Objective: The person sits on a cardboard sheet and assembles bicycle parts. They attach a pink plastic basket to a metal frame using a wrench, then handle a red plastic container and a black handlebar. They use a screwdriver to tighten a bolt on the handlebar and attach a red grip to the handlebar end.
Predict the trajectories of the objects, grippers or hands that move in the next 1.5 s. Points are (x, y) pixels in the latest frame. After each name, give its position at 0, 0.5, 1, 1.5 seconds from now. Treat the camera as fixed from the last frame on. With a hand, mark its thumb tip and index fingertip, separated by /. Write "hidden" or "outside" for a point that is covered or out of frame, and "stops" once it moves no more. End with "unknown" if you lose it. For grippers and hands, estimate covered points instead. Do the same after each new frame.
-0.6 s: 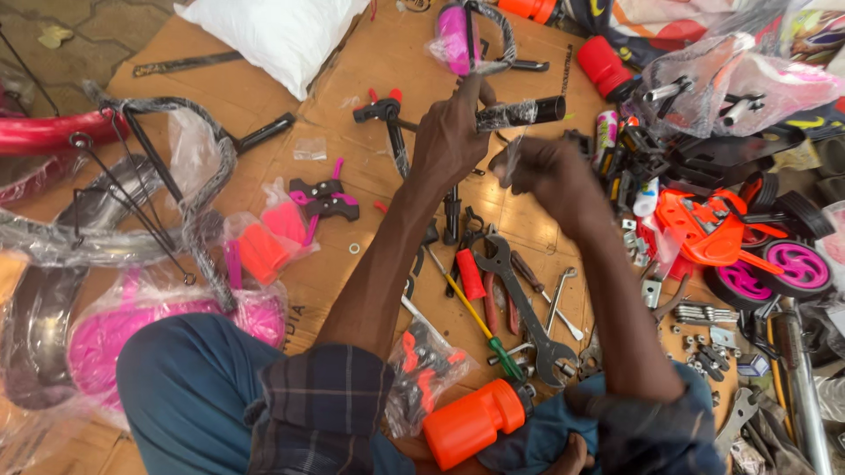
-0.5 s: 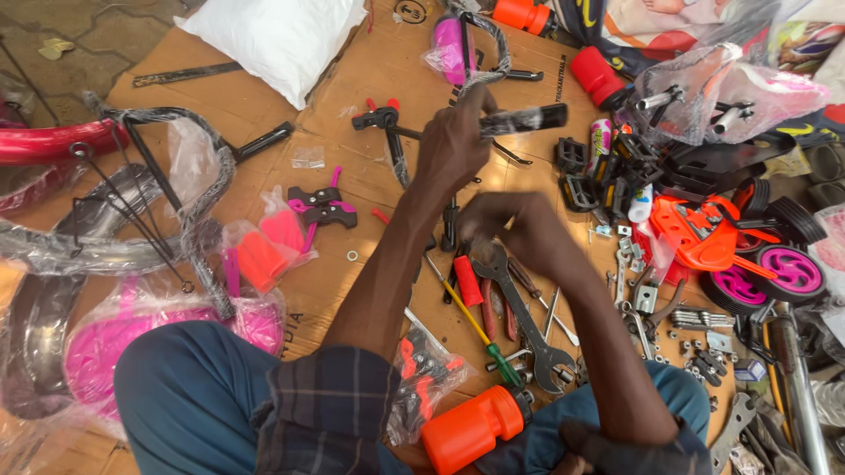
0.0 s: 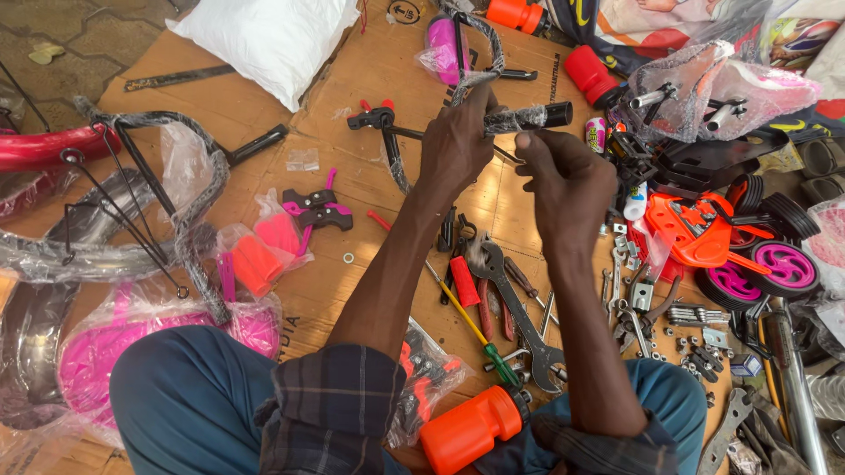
left hand: (490, 124)/(488, 108) (505, 125)/(507, 108) (513, 116)/(510, 102) (506, 118)/(485, 60)
right hand: (527, 137)/(527, 140) (351, 209)/(342, 192) (581, 110)/(571, 96) (513, 89)/(515, 81)

